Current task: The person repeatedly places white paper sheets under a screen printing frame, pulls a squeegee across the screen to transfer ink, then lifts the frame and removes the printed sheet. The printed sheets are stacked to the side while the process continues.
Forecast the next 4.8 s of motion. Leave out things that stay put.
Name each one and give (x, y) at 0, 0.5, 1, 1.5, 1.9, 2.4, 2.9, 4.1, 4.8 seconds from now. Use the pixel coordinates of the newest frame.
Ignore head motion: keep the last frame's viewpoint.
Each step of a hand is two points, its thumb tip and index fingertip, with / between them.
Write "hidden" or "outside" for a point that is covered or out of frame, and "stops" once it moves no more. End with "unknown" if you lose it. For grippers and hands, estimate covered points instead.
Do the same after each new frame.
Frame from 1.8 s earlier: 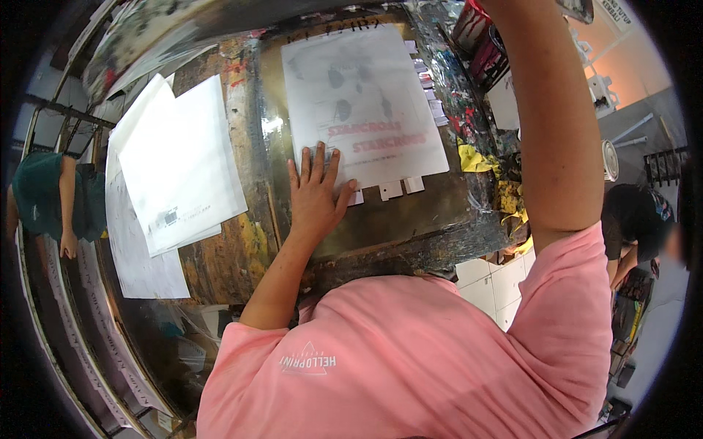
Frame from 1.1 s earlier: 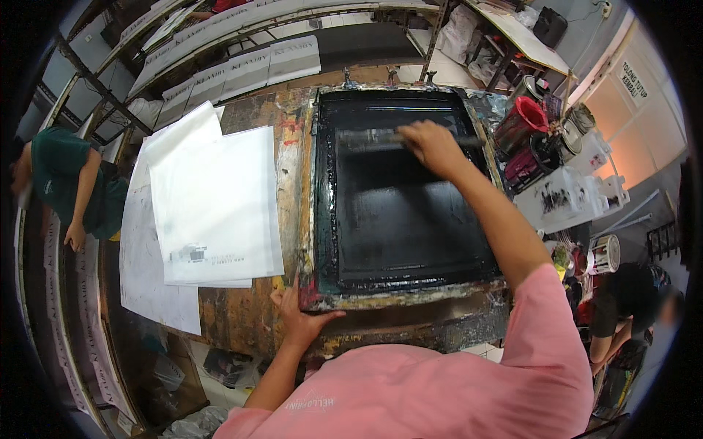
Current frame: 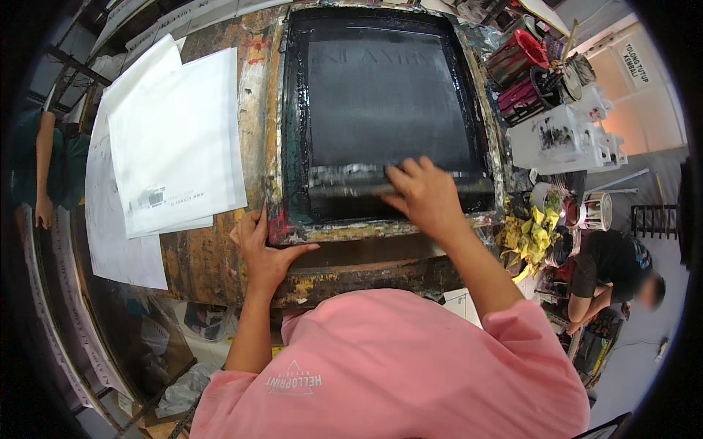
ink-stained screen printing frame: (390, 126) (396, 107) (397, 24) outside outside outside outside (388, 43) (384, 118)
long black squeegee: (398, 179) (415, 198) outside hidden outside outside hidden (444, 0) (388, 131)
translucent white sheet: (396, 123) (396, 123) (396, 123) (380, 104) (252, 160) (79, 316) stops
translucent white sheet: (179, 145) (179, 145) (179, 145) (179, 145) (179, 145) (172, 138) (357, 108) (408, 159) hidden
left hand: (313, 247)/(270, 209) (311, 230)/(261, 184) (278, 68)/(272, 56) (297, 37)/(296, 38) (157, 204)/(162, 209) (220, 166)/(211, 143) (417, 177)/(416, 123) (236, 158)/(200, 106) (314, 262)/(269, 218)
right hand: (390, 196)/(394, 175) (401, 216)/(416, 195) outside unknown

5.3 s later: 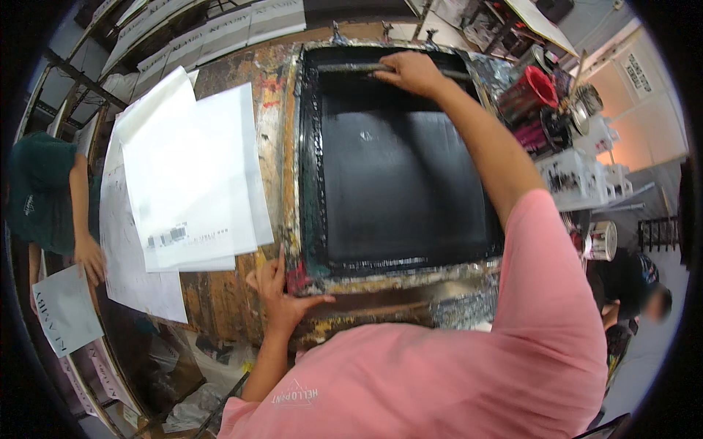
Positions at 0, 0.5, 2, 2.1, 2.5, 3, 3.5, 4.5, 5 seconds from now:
ink-stained screen printing frame: (401, 170) (409, 186) hidden hidden (369, 80) (453, 181) (472, 194) (430, 173) (392, 169)
long black squeegee: (395, 70) (423, 259) hidden hidden hidden (517, 203) (436, 238) (439, 263) (425, 268)
translucent white sheet: hidden hidden (324, 176) (288, 185) (221, 225) (61, 347) stops
small black rag: hidden hidden hidden hidden hidden hidden hidden (563, 226) (455, 215)
left hand: (333, 301)/(281, 249) (326, 284)/(274, 243) (202, 151)/(203, 153) (171, 198)/(173, 198) (140, 280)/(139, 282) (405, 248)/(415, 163) (376, 269)/(368, 237) (389, 285)/(373, 254) (375, 277)/(394, 264)
right hand: (375, 78)/(383, 68) (411, 263)/(420, 245) unknown

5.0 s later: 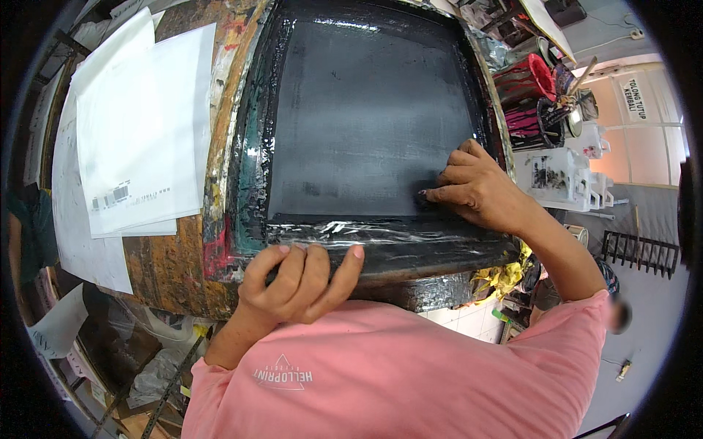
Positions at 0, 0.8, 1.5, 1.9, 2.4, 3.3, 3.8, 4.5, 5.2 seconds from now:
ink-stained screen printing frame: (365, 132) (382, 137) (429, 151) (432, 142) (396, 144) (426, 152) (456, 161) (462, 162) (472, 170)
long black squeegee: (390, 255) (394, 256) (428, 250) (434, 245) (411, 263) (423, 248) (434, 213) (445, 197) (465, 214)
small black rag: (428, 194) (358, 195) (499, 323) hidden hidden hidden (539, 276) (540, 280) (542, 284)
crumpled yellow rag: (503, 277) (503, 277) (503, 277) (503, 277) (503, 277) (503, 277) (503, 277) (538, 295) (429, 253)
left hand: (330, 258)/(354, 246) (340, 266)/(344, 245) (362, 276)/(342, 229) (355, 277)/(332, 230) (326, 264)/(348, 254) (341, 278)/(322, 239) (348, 257)/(330, 189) (343, 244)/(347, 184) (359, 256)/(359, 183)
right hand: (447, 206)/(425, 195) (382, 199)/(371, 195) (497, 315)/(498, 307) (431, 222)/(418, 205) (406, 221)/(391, 208) (451, 232)/(438, 219) (540, 288)/(556, 281) (541, 289)/(542, 273) (448, 238)/(441, 222)

